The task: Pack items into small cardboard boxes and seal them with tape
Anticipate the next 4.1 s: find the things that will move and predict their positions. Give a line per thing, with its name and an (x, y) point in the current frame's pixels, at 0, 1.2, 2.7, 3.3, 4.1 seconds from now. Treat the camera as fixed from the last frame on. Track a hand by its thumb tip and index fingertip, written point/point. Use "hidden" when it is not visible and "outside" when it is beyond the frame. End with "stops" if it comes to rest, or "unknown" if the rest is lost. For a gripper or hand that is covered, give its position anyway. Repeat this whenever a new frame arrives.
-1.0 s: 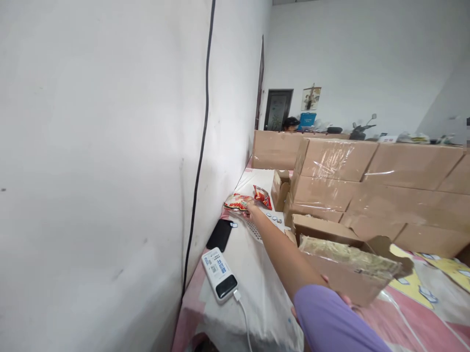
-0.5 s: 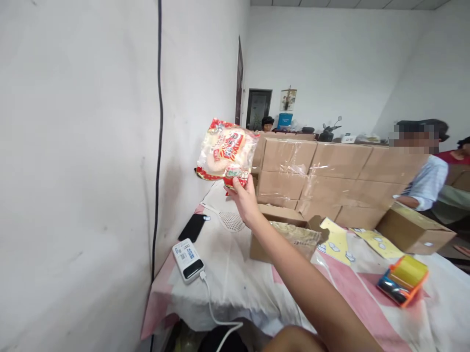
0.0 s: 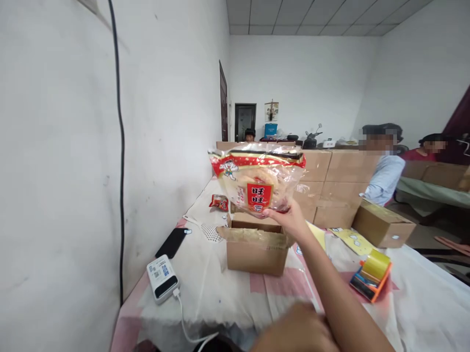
clear and red rice cracker bag: (257, 180) (273, 240) stops
small cardboard box: (256, 245) (274, 260) (269, 257) (271, 258) (276, 257)
right hand: (260, 212)/(265, 199) (296, 235)/(296, 227) (291, 245)/(286, 229) (292, 244)/(284, 229) (293, 241)/(283, 234)

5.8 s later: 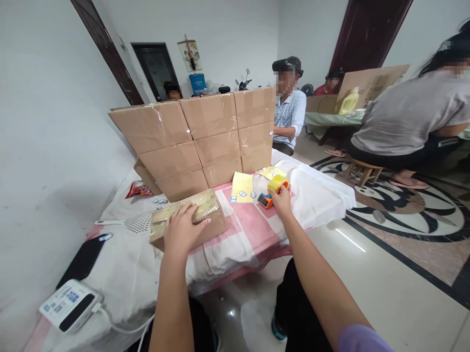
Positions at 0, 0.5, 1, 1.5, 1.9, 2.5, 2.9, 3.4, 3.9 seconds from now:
orange and blue tape dispenser with yellow roll: (273, 193) (241, 205) (240, 203) (252, 200) (246, 204) (246, 207) (246, 208) (249, 207) (250, 210)
left hand: (207, 218)/(197, 206) (222, 215)/(223, 211) (237, 220)/(241, 225) (251, 232)/(247, 242) (248, 237)/(243, 242) (248, 245)/(246, 244) (251, 242)/(246, 248) (249, 242)/(250, 240) (251, 244)/(253, 242)
right hand: (271, 189)/(275, 190) (243, 197)/(241, 195) (247, 194)/(246, 203) (258, 188)/(255, 193) (245, 196)/(247, 194) unknown

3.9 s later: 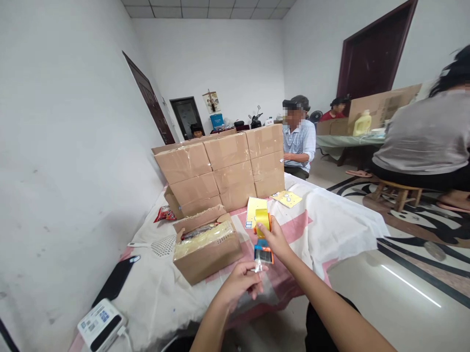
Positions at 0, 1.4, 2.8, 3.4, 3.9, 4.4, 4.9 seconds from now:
left hand: (266, 272)/(268, 271) (263, 268)/(265, 271) (260, 273)/(263, 273) (263, 269)/(271, 277) (263, 267)/(257, 291) (263, 268)/(263, 289) (266, 269)/(270, 284)
right hand: (258, 222)/(261, 221) (269, 214)/(267, 218) (267, 213)/(265, 219) (271, 214)/(265, 221) (272, 212)/(267, 223) (271, 214)/(267, 223) (271, 213)/(271, 224)

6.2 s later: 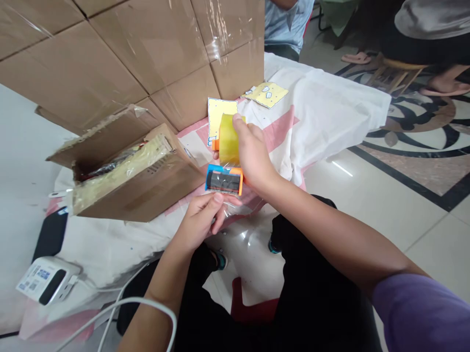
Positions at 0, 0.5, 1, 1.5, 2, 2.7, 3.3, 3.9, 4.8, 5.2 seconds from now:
small cardboard box: (132, 170) (132, 170) (132, 170) (132, 170) (132, 170) (151, 173) (151, 174) (152, 171) (142, 179) (134, 177)
orange and blue tape dispenser with yellow roll: (227, 154) (236, 146) (257, 125) stops
strip of clear tape: hidden (229, 214) (222, 202) (202, 188) (184, 169) (101, 150) (109, 130) (19, 132) (160, 146) (160, 148)
left hand: (222, 192)/(239, 207) (225, 200)/(240, 208) (222, 206)/(226, 181) (218, 196)/(216, 172) (191, 194)/(191, 174) (90, 173)/(41, 147) (118, 164)/(124, 158) (152, 171)/(138, 156) (146, 171)/(163, 153) (147, 180)/(160, 160)
right hand: (240, 96)/(229, 128) (252, 87)/(236, 119) (259, 102)/(260, 107) (196, 177)/(203, 183) (165, 154)/(172, 160) (113, 128)/(130, 139) (82, 115)/(110, 127) outside/(26, 116) (158, 148)/(159, 130) (145, 128)/(160, 121)

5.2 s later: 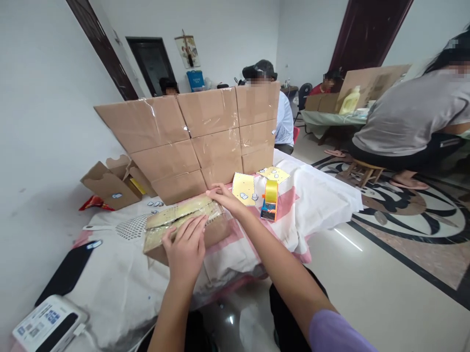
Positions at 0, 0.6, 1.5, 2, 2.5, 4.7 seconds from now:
small cardboard box: (184, 226) (207, 198) (290, 156) (288, 152) (282, 150) (173, 165)
small cardboard box: (114, 184) (114, 184) (114, 184) (114, 184) (114, 184) (66, 184)
left hand: (200, 230)/(210, 217) (210, 222)/(209, 211) (252, 226)/(255, 216) (252, 226)/(255, 215) (257, 225)/(256, 215) (232, 251)/(232, 246)
right hand: (206, 196)/(210, 189) (226, 226)/(237, 185) (294, 167)/(314, 150) (286, 162)/(306, 147) (267, 130)/(270, 128) (79, 152)/(88, 165)

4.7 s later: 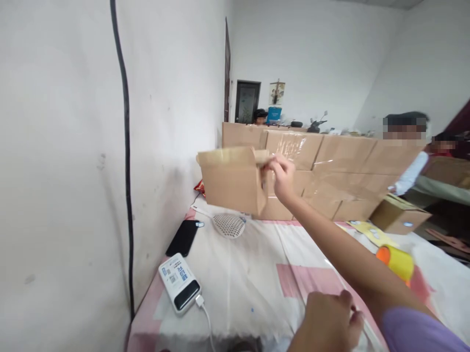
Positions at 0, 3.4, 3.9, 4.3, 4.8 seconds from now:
small cardboard box: (234, 180) (308, 255) (310, 251) (313, 248) (292, 252)
red snack packet: (200, 187) hidden hidden hidden (287, 237)
right hand: (271, 165)/(271, 176) (361, 254)/(358, 258) (351, 255)/(347, 262) (351, 259)/(340, 245) (334, 254)/(337, 224)

